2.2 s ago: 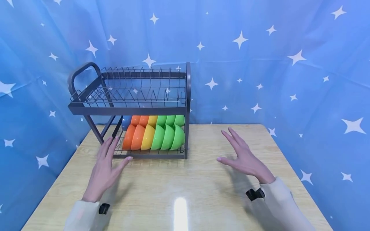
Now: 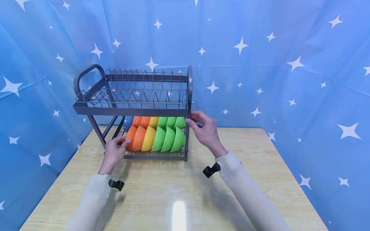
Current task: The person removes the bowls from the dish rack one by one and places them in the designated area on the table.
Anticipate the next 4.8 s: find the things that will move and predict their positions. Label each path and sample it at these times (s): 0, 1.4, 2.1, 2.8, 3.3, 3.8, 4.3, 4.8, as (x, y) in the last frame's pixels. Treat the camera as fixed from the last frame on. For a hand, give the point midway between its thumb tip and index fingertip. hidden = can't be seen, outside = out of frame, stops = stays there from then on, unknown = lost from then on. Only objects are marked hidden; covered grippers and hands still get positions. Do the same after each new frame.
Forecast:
orange plastic bowl: (131, 137) (128, 133) (130, 127) (141, 126) (152, 128) (164, 133) (174, 139) (182, 143)
left hand: (134, 139) (128, 131) (130, 129) (142, 132) (150, 138) (157, 144) (170, 150) (178, 154)
right hand: (191, 117) (191, 117) (191, 117) (192, 117) (193, 118) (198, 125) (196, 144) (198, 156)

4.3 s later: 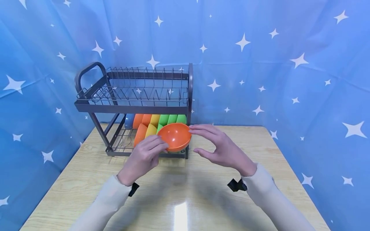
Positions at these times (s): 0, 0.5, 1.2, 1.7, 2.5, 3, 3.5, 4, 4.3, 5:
orange plastic bowl: (175, 137) (183, 141) (192, 144) (204, 139) (217, 132) (227, 124) (236, 121) (239, 124) (241, 126) (239, 129)
left hand: (170, 148) (179, 152) (187, 154) (180, 137) (190, 120) (194, 118) stops
right hand: (197, 142) (198, 154) (206, 158) (217, 153) (230, 143) (236, 134) (245, 131) (245, 132) (247, 133) (245, 137)

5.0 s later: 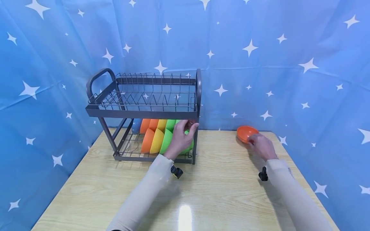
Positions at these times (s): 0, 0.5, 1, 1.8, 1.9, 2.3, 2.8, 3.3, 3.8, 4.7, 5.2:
left hand: (203, 125) (202, 124) (202, 124) (202, 124) (201, 125) (192, 123) (168, 119) (153, 129) (151, 138) (149, 137) (145, 134)
right hand: (253, 142) (251, 142) (240, 136) (219, 130) (217, 128) (208, 122) (201, 118) stops

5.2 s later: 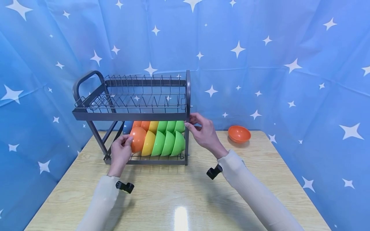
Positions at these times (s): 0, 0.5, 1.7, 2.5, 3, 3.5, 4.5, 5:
orange plastic bowl: (138, 140) (137, 134) (158, 136) (171, 143) (180, 148) (187, 154) (202, 144) (215, 135)
left hand: (136, 137) (134, 134) (157, 143) (167, 151) (177, 157) (183, 161) (184, 140) (186, 126)
right hand: (190, 121) (190, 121) (190, 121) (197, 127) (197, 153) (204, 164) (216, 157) (226, 147)

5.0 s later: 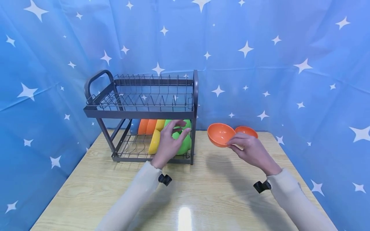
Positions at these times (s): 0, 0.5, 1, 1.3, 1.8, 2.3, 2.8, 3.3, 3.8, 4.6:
orange plastic bowl: (221, 135) (235, 130) (244, 127) (247, 128) (246, 132) stops
left hand: (193, 125) (201, 119) (200, 120) (200, 121) (200, 121) (200, 121) (200, 121) (200, 120) (200, 120) (194, 120)
right hand: (233, 148) (243, 140) (252, 136) (253, 136) (253, 138) (252, 140) (250, 140) (238, 140) (219, 137) (202, 130)

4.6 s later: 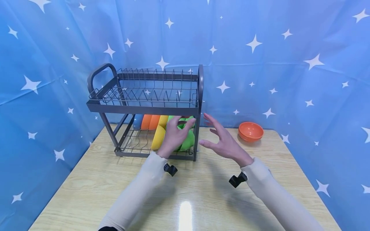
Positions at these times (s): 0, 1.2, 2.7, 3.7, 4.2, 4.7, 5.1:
yellow plastic bowl: (158, 137) (158, 137) (158, 138) (155, 129) (157, 126) (163, 126) (169, 127)
left hand: (198, 117) (160, 124) (158, 134) (152, 128) (154, 126) (160, 129) (166, 131)
right hand: (206, 127) (203, 117) stops

